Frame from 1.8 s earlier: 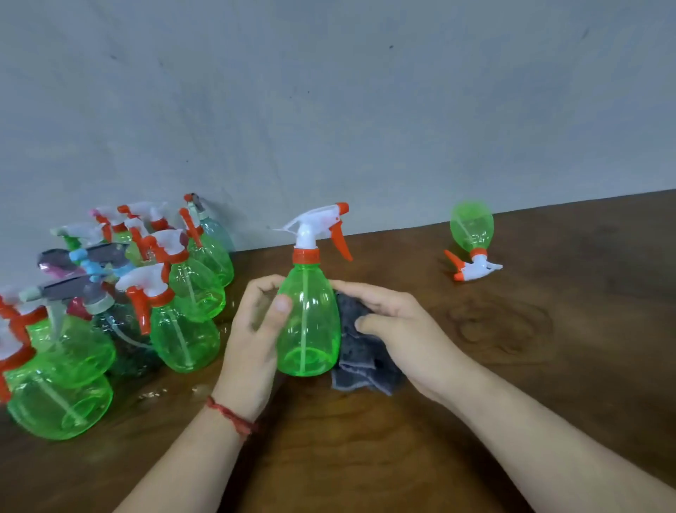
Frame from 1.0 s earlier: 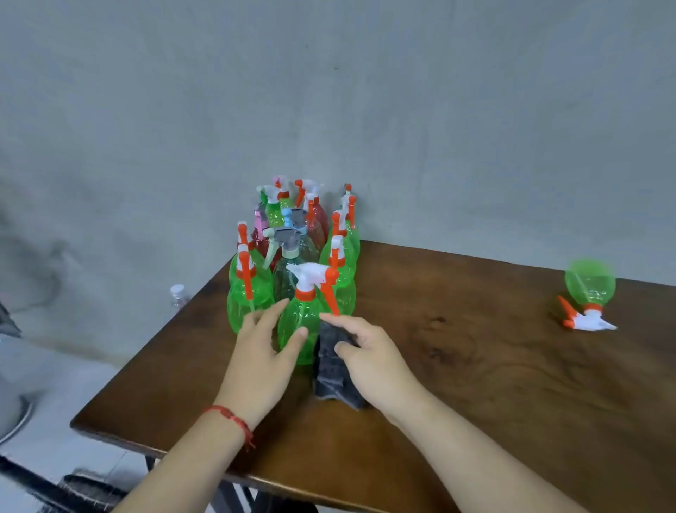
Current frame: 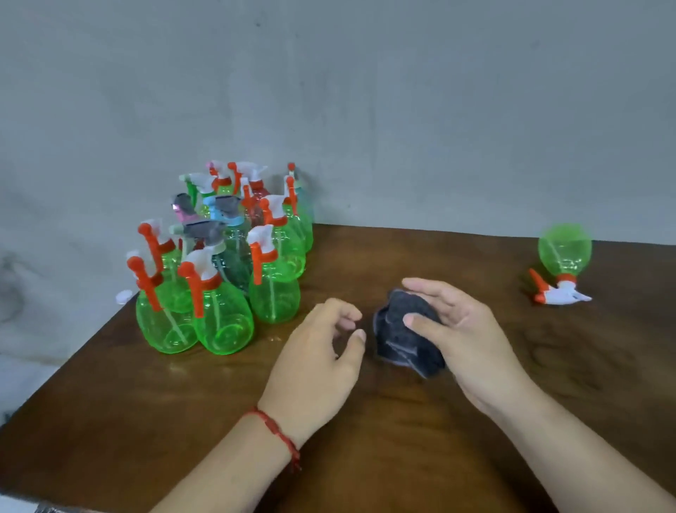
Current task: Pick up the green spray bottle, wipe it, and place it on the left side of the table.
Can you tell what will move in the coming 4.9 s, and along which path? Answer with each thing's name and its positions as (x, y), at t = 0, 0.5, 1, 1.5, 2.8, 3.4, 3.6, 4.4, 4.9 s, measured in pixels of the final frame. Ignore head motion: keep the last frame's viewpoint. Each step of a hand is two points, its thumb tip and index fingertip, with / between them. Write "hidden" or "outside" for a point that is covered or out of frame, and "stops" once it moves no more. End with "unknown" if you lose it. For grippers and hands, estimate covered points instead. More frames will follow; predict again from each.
green spray bottle: (565, 256) (565, 256) (472, 287) (428, 414) (349, 356) (416, 329) (398, 320) (404, 331) (375, 294)
dark gray cloth: (407, 336) (639, 292) (607, 291) (573, 301) (499, 322) (470, 305) (441, 302) (449, 309) (434, 328)
left hand: (364, 334)/(367, 322) (533, 280)/(566, 258) (517, 341)/(518, 330) (477, 394)/(467, 347) (376, 409)/(378, 328) (442, 379)/(433, 283) (426, 367)/(418, 277) (435, 386)/(423, 286) (428, 344)/(392, 265)
right hand: (410, 315)/(408, 281) (650, 293)/(662, 269) (617, 288)/(620, 263) (584, 297)/(581, 272) (500, 319)/(485, 302) (475, 299)/(456, 282) (457, 300)/(432, 287) (462, 308)/(435, 295) (452, 332)/(425, 312)

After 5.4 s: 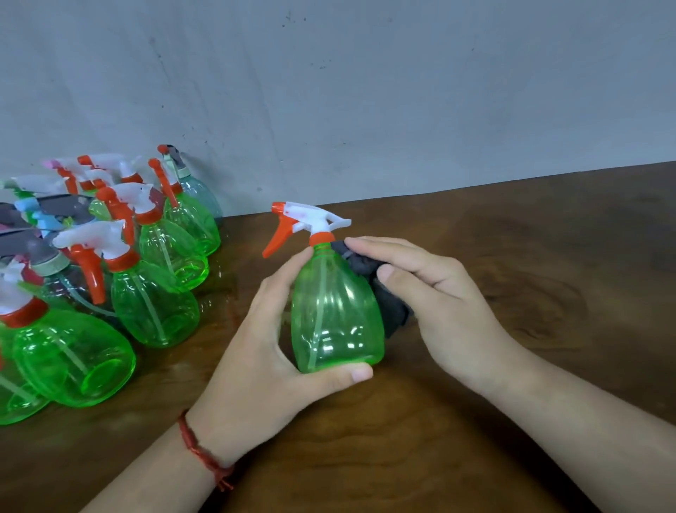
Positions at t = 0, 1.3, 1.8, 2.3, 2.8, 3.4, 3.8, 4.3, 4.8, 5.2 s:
green spray bottle: (334, 309) (316, 302) (345, 315) (282, 290) (352, 316) (295, 297) (357, 320) (287, 294) (349, 317) (285, 286)
dark gray cloth: (380, 291) (349, 290) (383, 290) (336, 314) (385, 288) (340, 307) (388, 286) (332, 308) (383, 293) (335, 305)
left hand: (372, 373)/(319, 250) (361, 356)/(302, 248) (379, 387)/(338, 258) (338, 333)/(272, 244) (381, 389)/(340, 264) (356, 347)/(288, 253) (390, 399)/(345, 262) (350, 335)/(285, 252) (375, 379)/(338, 265) (343, 324)/(276, 246)
right hand: (383, 271)/(350, 251) (359, 292)/(338, 278) (379, 266)/(358, 251) (347, 317)/(326, 302) (379, 265)/(355, 251) (349, 308)/(327, 289) (383, 263)/(354, 248) (342, 313)/(317, 292) (377, 268)/(351, 253) (341, 314)/(317, 287)

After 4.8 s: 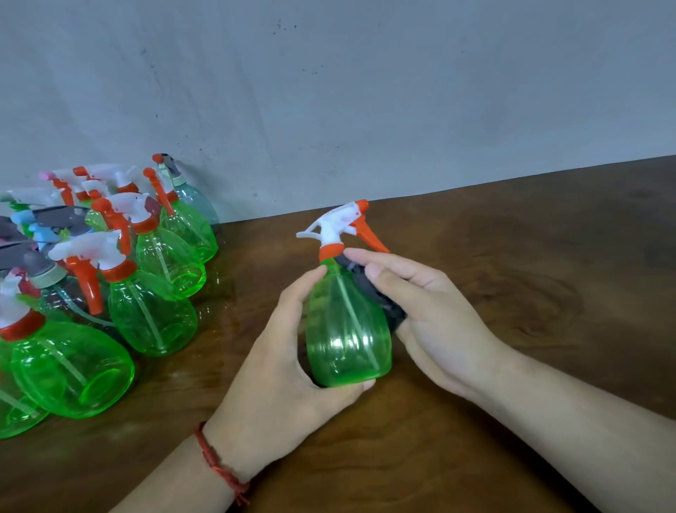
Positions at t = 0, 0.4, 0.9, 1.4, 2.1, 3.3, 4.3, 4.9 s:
green spray bottle: (344, 320) (281, 291) (350, 321) (288, 295) (283, 278) (335, 350) (327, 336) (308, 333)
dark gray cloth: (378, 296) (330, 309) (384, 295) (350, 318) (348, 333) (356, 247) (382, 293) (382, 303)
left hand: (372, 382)/(333, 270) (339, 328)/(271, 252) (378, 383)/(334, 268) (338, 330)/(271, 250) (320, 317)/(279, 267) (370, 372)/(344, 282) (357, 357)/(331, 270) (323, 349)/(315, 270)
right hand: (371, 271)/(345, 257) (336, 318)/(312, 292) (378, 272)/(348, 256) (351, 300)/(327, 269) (373, 263)/(311, 282) (358, 269)/(333, 222) (384, 249)/(355, 252) (380, 263)/(354, 266)

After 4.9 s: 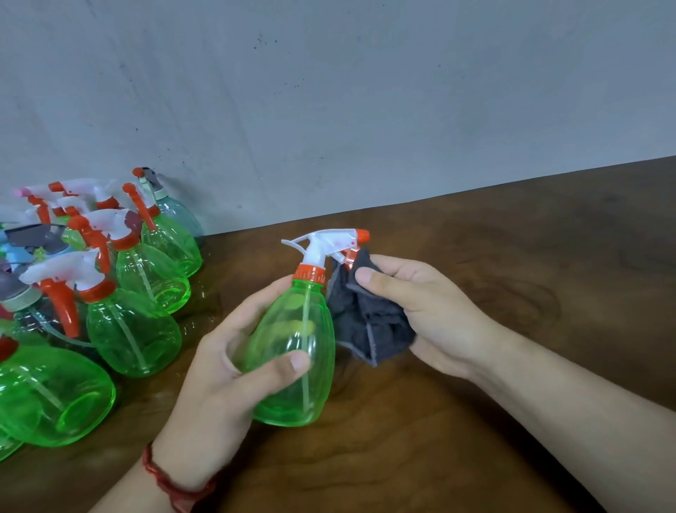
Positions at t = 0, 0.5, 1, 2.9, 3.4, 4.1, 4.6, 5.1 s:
green spray bottle: (294, 349) (294, 312) (295, 331) hidden hidden (267, 322) (108, 390) (85, 411)
dark gray cloth: (368, 315) (361, 327) (361, 327) (381, 274) (368, 308) (349, 356) (211, 421) (174, 430)
left hand: (308, 366)/(300, 285) (280, 310)/(275, 273) (308, 334)/(290, 300) unknown
right hand: (364, 275)/(339, 278) (351, 289)/(325, 286) (345, 289)/(340, 283) (384, 242)/(369, 222) unknown

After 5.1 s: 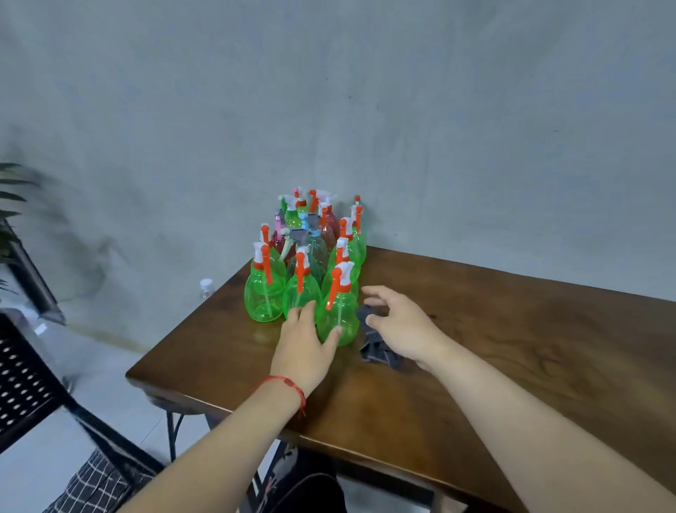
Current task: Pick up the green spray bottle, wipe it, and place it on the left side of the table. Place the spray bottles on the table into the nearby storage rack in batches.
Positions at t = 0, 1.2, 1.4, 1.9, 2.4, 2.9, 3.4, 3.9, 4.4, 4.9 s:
green spray bottle: (302, 291) (300, 305) (282, 317) (71, 453) outside outside outside outside stops
green spray bottle: (338, 314) (336, 313) (338, 333) (159, 425) outside outside outside hidden hidden hidden
dark gray cloth: (377, 341) (387, 357) stops
green spray bottle: (342, 272) (342, 272) (342, 272) (342, 272) hidden hidden hidden hidden hidden (340, 288)
left hand: (338, 324)/(310, 298) (291, 259)/(296, 245) (277, 259)/(277, 256) outside outside outside outside outside (244, 312)/(224, 300) (259, 252)/(253, 258)
right hand: (372, 315)/(363, 285) (332, 274)/(326, 272) (334, 281)/(318, 270) (139, 367)/(134, 355) outside outside outside outside (290, 279)/(286, 275) (349, 247)/(351, 241)

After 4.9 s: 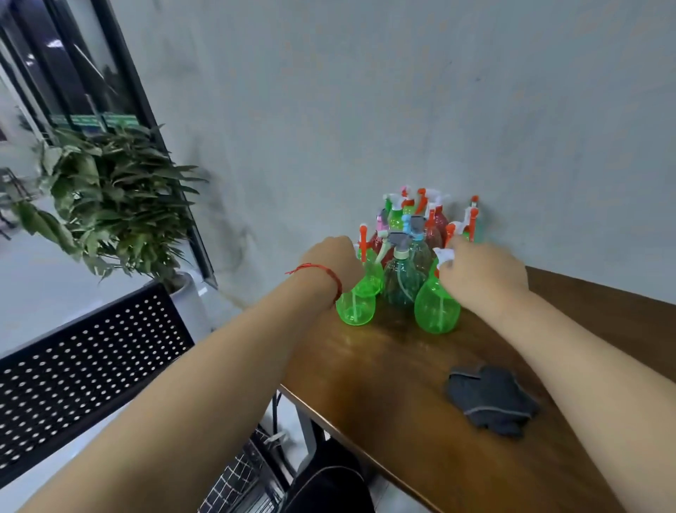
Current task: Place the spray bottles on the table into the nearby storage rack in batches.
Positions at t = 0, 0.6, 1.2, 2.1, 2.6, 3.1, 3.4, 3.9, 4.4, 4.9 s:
green spray bottle: (356, 300) (197, 396) outside outside hidden hidden hidden hidden outside outside
green spray bottle: (437, 304) (239, 392) (142, 492) (163, 485) (187, 488) stops
green spray bottle: (369, 273) (369, 273) (369, 273) (369, 273) (369, 273) (369, 273) (369, 273) (366, 274) (304, 318) (136, 476)
teal spray bottle with gray nozzle: (402, 280) (402, 280) (402, 280) (402, 280) (402, 280) (402, 280) (402, 280) (399, 288) (352, 334) (218, 435)
left hand: (352, 254)/(346, 260) (156, 350)/(154, 363) (79, 486)/(65, 497) (130, 503)/(108, 510) (161, 449)/(140, 445) (310, 345)/(314, 331) (356, 249)/(352, 237) (364, 224)/(354, 227) (271, 293)/(260, 297) (53, 465)/(44, 475)
right hand: (451, 258)/(456, 250) (252, 331)/(263, 318) (146, 446)/(151, 435) (156, 483)/(173, 464) (180, 443)/(186, 419) (348, 309)/(339, 301) (397, 249)/(394, 231) (403, 244)/(409, 245) (350, 290)/(342, 277) (187, 398)/(177, 380)

